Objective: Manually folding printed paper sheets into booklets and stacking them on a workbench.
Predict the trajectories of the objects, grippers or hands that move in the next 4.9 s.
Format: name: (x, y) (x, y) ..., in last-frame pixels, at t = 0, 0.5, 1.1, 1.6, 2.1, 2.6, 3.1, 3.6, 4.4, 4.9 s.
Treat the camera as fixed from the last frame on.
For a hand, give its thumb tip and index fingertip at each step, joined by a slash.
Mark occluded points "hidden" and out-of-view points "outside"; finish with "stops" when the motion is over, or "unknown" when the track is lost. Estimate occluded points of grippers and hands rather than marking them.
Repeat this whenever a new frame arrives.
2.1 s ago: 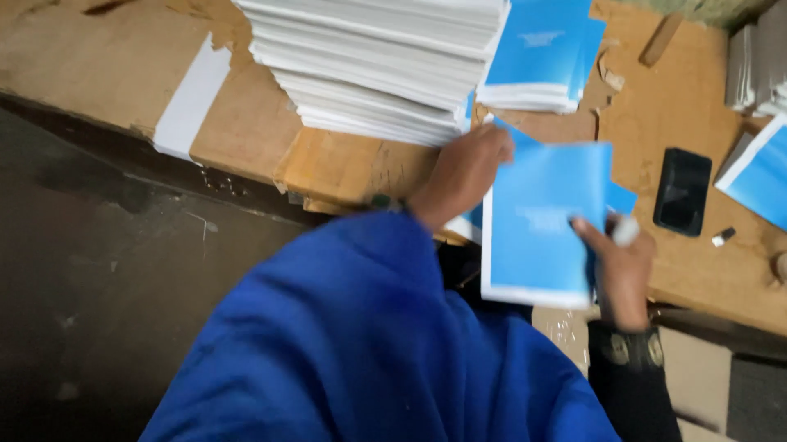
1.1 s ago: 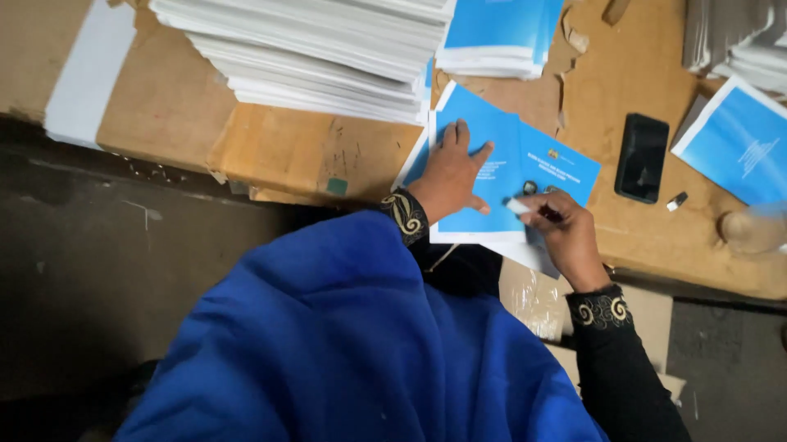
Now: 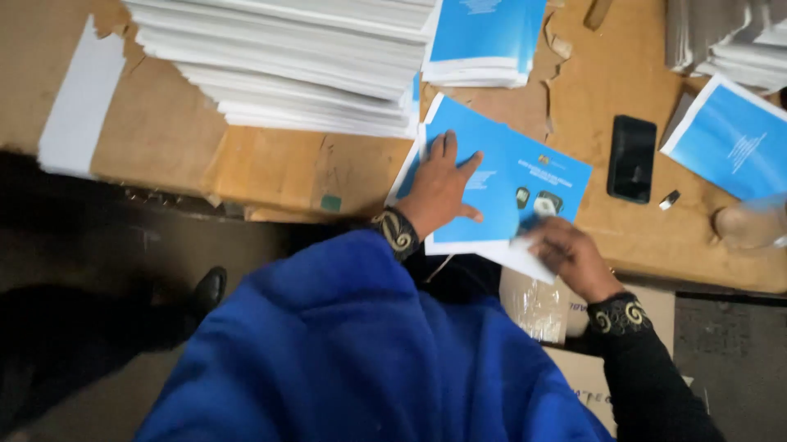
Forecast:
small white folding tool: (521, 243) (553, 230) (529, 138) (576, 281) (577, 260) (557, 272) (596, 251) (724, 226) (600, 237) (507, 259)
blue printed booklet: (472, 188) (495, 168) (490, 13) stops
blue printed booklet: (531, 187) (531, 187) (531, 187) (506, 190) (516, 183) (538, 180) (535, 183) (681, 199) (595, 162) (534, 201)
left hand: (478, 219)/(479, 153) (459, 196)/(453, 136) (410, 201)/(416, 170) (511, 216)/(523, 203) (527, 211)/(539, 192) (590, 193)/(553, 175) (575, 185)/(559, 172) (483, 183)/(494, 152) (462, 166)/(460, 151) (479, 192)/(457, 184)
right hand: (528, 243)/(524, 237) (523, 223)/(538, 218) (503, 143)/(523, 138) (548, 264)/(551, 278) (558, 252)/(577, 266) (550, 267)/(551, 260) (591, 238)/(594, 220) (666, 197)/(690, 216) (582, 222)/(592, 216) (488, 261)/(490, 212)

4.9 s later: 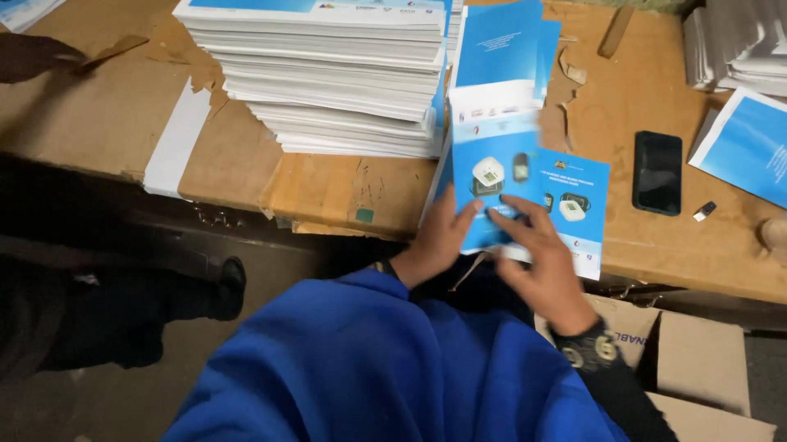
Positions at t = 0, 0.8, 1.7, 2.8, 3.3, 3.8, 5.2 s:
small white folding tool: (514, 253) (565, 272) (590, 277) (538, 188) (538, 212) (527, 165) (582, 82)
blue printed booklet: (496, 169) (514, 237) (514, 254) (498, 200) (499, 198) (502, 195) (534, 45)
left hand: (486, 197)/(469, 193) (500, 261)/(508, 223) (474, 218)/(472, 195) (477, 140)/(473, 152) (505, 233)/(495, 165) (503, 233)/(497, 166) (465, 216)/(469, 177)
right hand: (498, 256)/(495, 211) (566, 254)/(556, 229) (531, 267)/(544, 259) (506, 188)/(542, 180) (542, 221)/(540, 205) (538, 166)/(532, 165) (549, 84)/(579, 80)

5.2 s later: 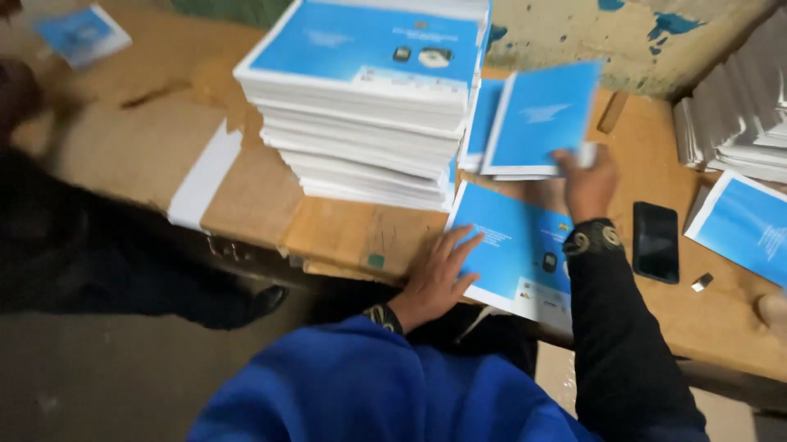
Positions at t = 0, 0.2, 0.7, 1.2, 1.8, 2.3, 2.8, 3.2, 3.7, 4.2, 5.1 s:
small white folding tool: (587, 155) (563, 206) (619, 333) (585, 345) (648, 328) (708, 285) (689, 308) (649, 315) (575, 316) (483, 322) (412, 263)
blue printed booklet: (542, 119) (507, 136) stops
blue printed booklet: (523, 252) (523, 252) (531, 254) (541, 250) (550, 252) (589, 251) (569, 265) (567, 257) (545, 234) (385, 270) (137, 338)
left hand: (477, 270)/(483, 234) (475, 276)/(485, 249) (548, 288)/(554, 271) (598, 274)/(569, 249) (524, 322)/(542, 274) (486, 226)/(501, 219) (489, 228)/(488, 203) (478, 238)/(474, 217) (488, 259)/(480, 249) (430, 252)/(417, 226) (282, 248)/(271, 247)
right hand: (556, 154)/(583, 152) (537, 208)/(565, 203) (591, 321)/(602, 331) (576, 340)/(574, 330) (607, 313)/(631, 285) (652, 263)/(673, 259) (634, 285)/(661, 297) (609, 295)/(630, 311) (542, 301)/(567, 274) (458, 323)/(452, 275) (395, 249)/(392, 235)

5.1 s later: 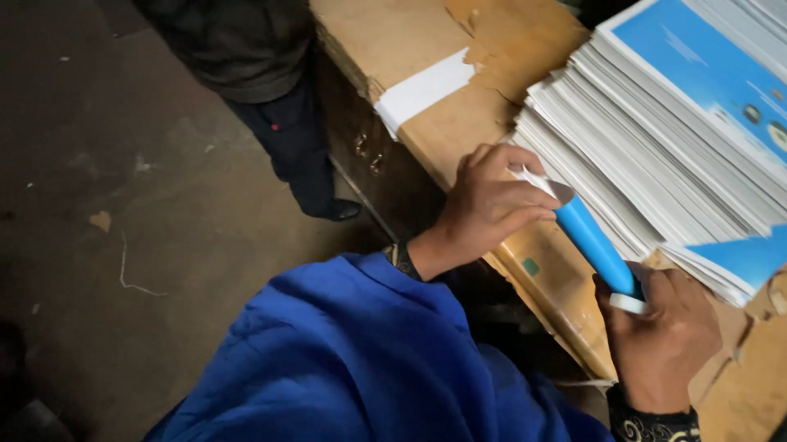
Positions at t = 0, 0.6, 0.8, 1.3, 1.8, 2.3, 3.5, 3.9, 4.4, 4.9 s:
small white folding tool: (627, 303) (593, 286) (586, 289) (582, 289) (561, 285) (634, 318) (726, 370) (714, 359) (662, 281) (703, 384)
blue printed booklet: (593, 239) (555, 225) (551, 237) (549, 241) (517, 262) (557, 289) (662, 342) stops
left hand: (551, 210)/(554, 205) (526, 208)/(540, 174) (523, 216)/(538, 188) (527, 210)/(528, 201) (530, 199)/(527, 202) (528, 223)/(523, 223) (673, 272)/(668, 288) (655, 301)/(649, 301) (650, 358)/(644, 311) (637, 375)/(674, 314)
right hand: (615, 278)/(628, 266) (572, 268)/(591, 253) (562, 275)/(580, 257) (558, 273)/(575, 263) (529, 273)/(555, 255) (578, 297)/(593, 304) (688, 351)/(716, 364) (680, 346)/(715, 348) (664, 278)/(658, 273) (708, 394)/(704, 381)

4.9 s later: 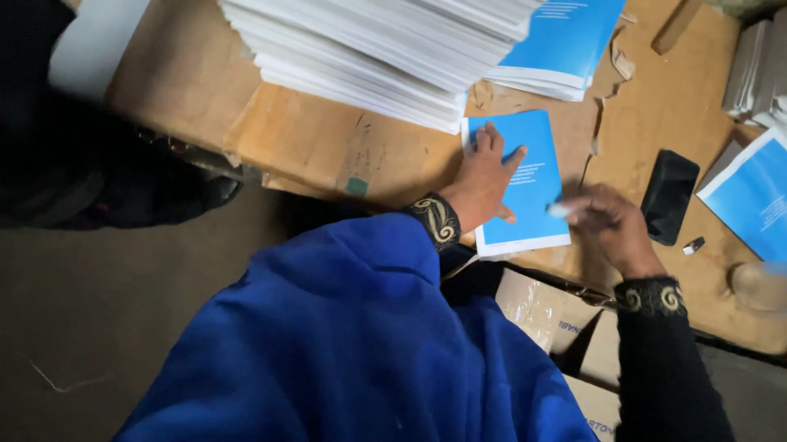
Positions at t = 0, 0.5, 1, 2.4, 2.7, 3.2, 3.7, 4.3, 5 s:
small white folding tool: (559, 210) (548, 139) (554, 176) (612, 83) (535, 192) stops
blue printed booklet: (516, 183) (513, 182) (518, 179) (556, 19) (558, 1) stops
left hand: (513, 224)/(523, 145) (512, 222)/(519, 151) (514, 219)/(520, 148) (482, 178)/(485, 131) (477, 175)/(491, 139) (446, 211)/(472, 192) (445, 224)/(465, 215) (444, 225)/(465, 220) (446, 211)/(464, 209)
right hand: (566, 216)/(558, 207) (552, 141)/(553, 140) (559, 176)/(558, 173) (586, 89)/(618, 69) (532, 195)/(536, 177) stops

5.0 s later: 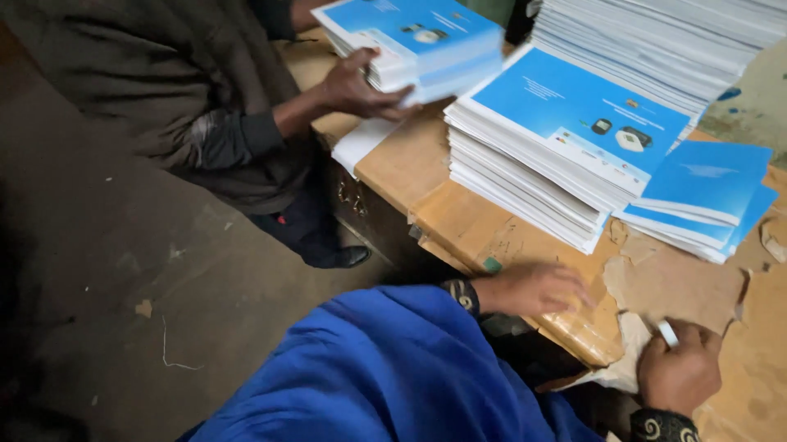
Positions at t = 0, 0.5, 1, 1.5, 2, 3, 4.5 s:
small white folding tool: (668, 333) (667, 335) (666, 339) (666, 338) (665, 338) hidden outside
batch of blue printed sheets: (572, 113) (572, 113) (575, 114) (573, 118) (578, 116) (583, 165) (698, 377)
left hand: (575, 303)/(592, 307) (599, 184)/(609, 173) (609, 199)/(638, 182) (606, 212)/(645, 206) (594, 216)/(659, 199) (628, 280)/(662, 271) (591, 352)/(578, 327)
right hand: (662, 340)/(670, 320) (663, 344)/(671, 323) (662, 346)/(669, 325) (662, 347)/(670, 326) (662, 347)/(670, 325) (656, 236)/(642, 244) outside

